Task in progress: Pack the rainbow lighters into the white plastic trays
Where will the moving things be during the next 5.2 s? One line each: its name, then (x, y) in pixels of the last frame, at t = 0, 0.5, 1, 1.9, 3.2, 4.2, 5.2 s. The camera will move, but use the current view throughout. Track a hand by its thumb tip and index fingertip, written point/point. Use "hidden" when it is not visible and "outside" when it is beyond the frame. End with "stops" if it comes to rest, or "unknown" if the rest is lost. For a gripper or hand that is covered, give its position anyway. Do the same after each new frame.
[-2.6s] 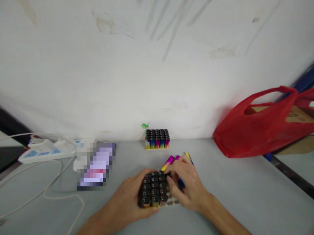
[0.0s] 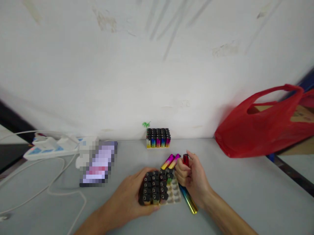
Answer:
red rainbow lighter: (186, 162) (187, 164) (182, 170) (171, 181) stops
magenta rainbow lighter: (182, 175) (182, 175) (182, 175) hidden (182, 164) (188, 162) (186, 161)

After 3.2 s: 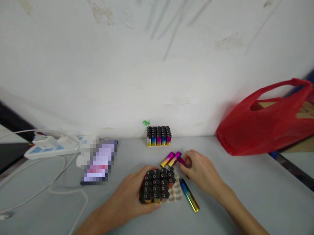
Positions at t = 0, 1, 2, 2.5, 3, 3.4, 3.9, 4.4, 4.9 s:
magenta rainbow lighter: (183, 163) (189, 160) (187, 159) (190, 178) (174, 189) (175, 191) (173, 188) stops
blue rainbow lighter: (194, 154) (194, 154) (194, 154) (194, 154) (194, 154) (194, 154) (194, 158) (189, 161) (189, 166)
right hand: (181, 164)/(185, 168) (185, 152)/(193, 167) (184, 148)/(187, 165) (186, 167)/(186, 178) (173, 192)/(172, 189) (172, 194)/(173, 193) (193, 159)/(195, 153) (195, 161)/(194, 162) (186, 166)/(190, 167)

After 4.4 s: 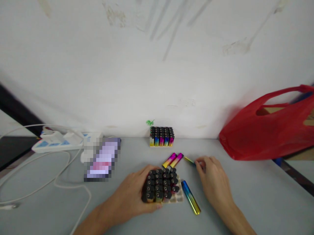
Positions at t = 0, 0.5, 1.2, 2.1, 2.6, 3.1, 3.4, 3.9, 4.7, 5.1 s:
blue rainbow lighter: (192, 163) (192, 168) (198, 159) (200, 167) (193, 167) (184, 198) (178, 199) (178, 199) (177, 195) (177, 195)
blue rainbow lighter: (191, 198) (191, 198) (191, 198) (191, 198) (191, 198) (191, 198) (191, 198) (190, 199) (189, 199) (191, 175)
right hand: (197, 163)/(196, 164) (189, 168)/(192, 169) (195, 157)/(192, 160) (199, 157)/(204, 177) (193, 158)/(188, 169) (182, 200)/(180, 195) (175, 210)/(173, 198) (174, 214)/(174, 199) (184, 188)/(189, 189) (188, 175)/(187, 174)

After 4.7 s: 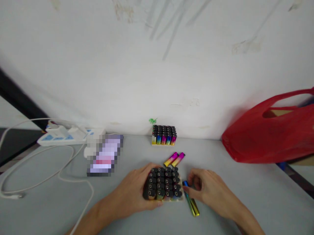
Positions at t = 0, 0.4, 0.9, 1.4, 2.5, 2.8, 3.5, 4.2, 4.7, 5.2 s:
blue rainbow lighter: (191, 198) (192, 174) (194, 166) (204, 169) (200, 168) (193, 170) (182, 175) (183, 175) (184, 179) (184, 179)
right hand: (185, 188)/(190, 188) (189, 174)/(188, 174) (187, 164)/(182, 168) (200, 159)/(206, 179) (199, 156)/(198, 175) (192, 160)/(191, 172) (180, 169)/(179, 173) (182, 169)/(182, 176) (184, 170)/(185, 177) (182, 175)/(180, 180)

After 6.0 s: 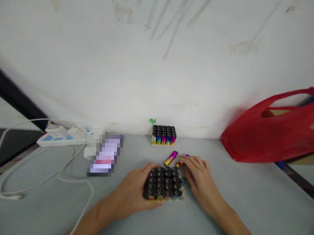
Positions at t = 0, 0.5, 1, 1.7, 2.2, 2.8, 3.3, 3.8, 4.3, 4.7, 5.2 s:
pink and gold rainbow lighter: (182, 161) (187, 168) (189, 161) (197, 161) (201, 171) (199, 172) (199, 170) (189, 172) (190, 183) (185, 187) (183, 186)
right hand: (188, 169)/(176, 161) (183, 168)/(184, 169) (186, 161)/(186, 162) (196, 155)/(192, 166) (198, 160)/(204, 181) (197, 159)/(202, 182) (198, 158)/(200, 181) (189, 161)/(183, 173) (185, 172)/(178, 178) (181, 182)/(174, 179) (179, 186)/(177, 176)

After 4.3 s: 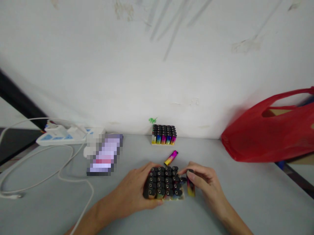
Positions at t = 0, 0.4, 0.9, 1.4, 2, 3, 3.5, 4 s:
pink and gold rainbow lighter: (190, 183) (185, 187) (184, 186) (188, 187) (189, 189) (186, 194) stops
right hand: (186, 172)/(179, 177) (182, 181)/(174, 179) (180, 186)/(177, 175) (181, 191)/(187, 190) (179, 190)/(188, 191) (180, 175)/(179, 176) (179, 177)/(182, 183) (181, 176)/(188, 187)

